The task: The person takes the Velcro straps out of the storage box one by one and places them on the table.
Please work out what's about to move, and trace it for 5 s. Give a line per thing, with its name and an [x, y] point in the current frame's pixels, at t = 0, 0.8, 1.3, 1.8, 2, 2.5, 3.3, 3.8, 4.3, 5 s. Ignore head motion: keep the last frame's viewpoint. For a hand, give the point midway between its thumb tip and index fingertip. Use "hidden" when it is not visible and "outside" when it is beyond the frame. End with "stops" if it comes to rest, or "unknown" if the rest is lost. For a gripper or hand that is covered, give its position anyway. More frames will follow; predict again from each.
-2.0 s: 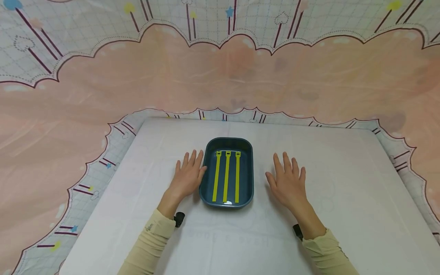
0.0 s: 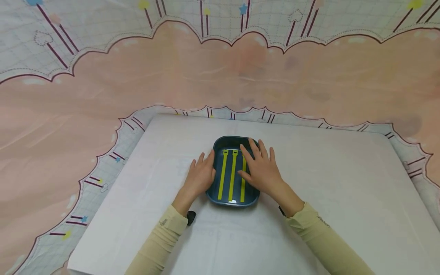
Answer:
yellow Velcro strap: [223, 175] [223, 175] [223, 175] [223, 175] [223, 175] [219, 173] [218, 171] [219, 170] [217, 170] [221, 166]
right hand: [235, 158] [219, 164] [217, 167] [215, 169] [214, 169] [213, 166] [211, 165] [211, 164] [213, 161] [216, 158]

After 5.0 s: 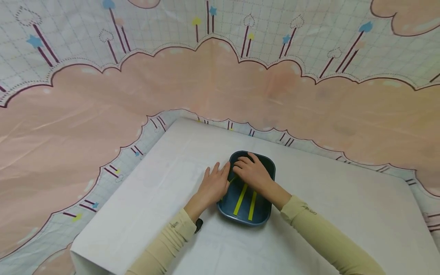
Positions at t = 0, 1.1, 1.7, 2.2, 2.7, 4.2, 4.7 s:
yellow Velcro strap: [234, 178] [268, 169] [283, 172] [286, 174] [295, 177] [299, 187] [295, 193]
right hand: [233, 170] [271, 171] [282, 175] [286, 178] [289, 176] [294, 184] [290, 188]

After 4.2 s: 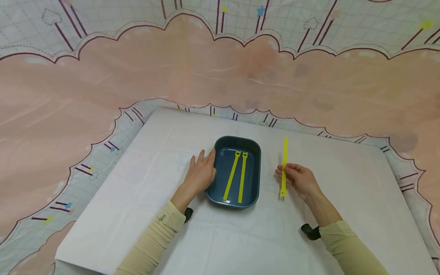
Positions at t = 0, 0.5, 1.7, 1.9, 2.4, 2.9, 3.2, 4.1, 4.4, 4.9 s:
yellow Velcro strap: [284, 168] [281, 176] [276, 179] stops
right hand: [279, 165] [275, 170] [274, 173] [272, 173] [272, 173] [273, 170] [273, 165] [262, 157] [257, 156] [248, 158]

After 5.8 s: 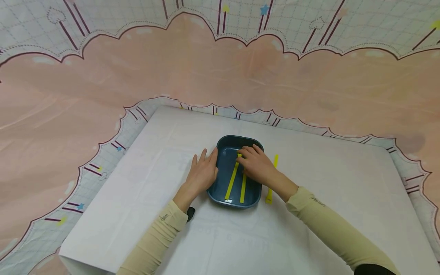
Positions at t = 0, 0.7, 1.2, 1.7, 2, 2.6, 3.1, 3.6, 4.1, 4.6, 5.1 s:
yellow Velcro strap: [234, 175] [234, 175] [230, 174] [225, 172] [224, 172] [222, 171] [221, 168] [221, 168] [221, 168] [221, 166] [231, 160]
right hand: [235, 166] [232, 167] [226, 163] [221, 163] [221, 162] [218, 162] [216, 163] [215, 163] [216, 164] [219, 161] [231, 159]

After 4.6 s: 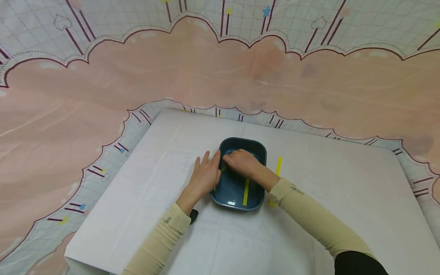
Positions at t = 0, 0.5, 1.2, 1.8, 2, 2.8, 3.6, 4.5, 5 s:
yellow Velcro strap: [224, 167] [234, 162] [251, 154] [271, 152] [277, 154] [295, 169] [302, 175] [300, 177] [293, 178]
right hand: [223, 163] [234, 160] [250, 154] [268, 155] [272, 156] [291, 168] [295, 174] [294, 174] [299, 175]

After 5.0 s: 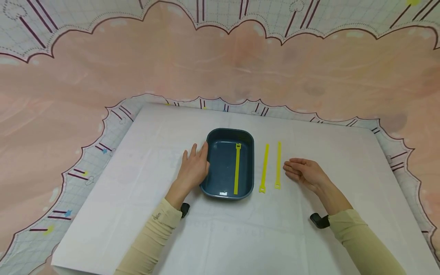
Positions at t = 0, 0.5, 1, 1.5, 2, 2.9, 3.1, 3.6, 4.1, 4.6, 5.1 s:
yellow Velcro strap: [237, 168] [237, 168] [237, 168] [237, 168] [237, 168] [237, 168] [237, 168] [237, 168] [225, 168] [223, 164] [222, 161]
right hand: [285, 161] [285, 161] [287, 154] [283, 146] [266, 141] [235, 158] [233, 160] [232, 161] [222, 159] [220, 159] [218, 158]

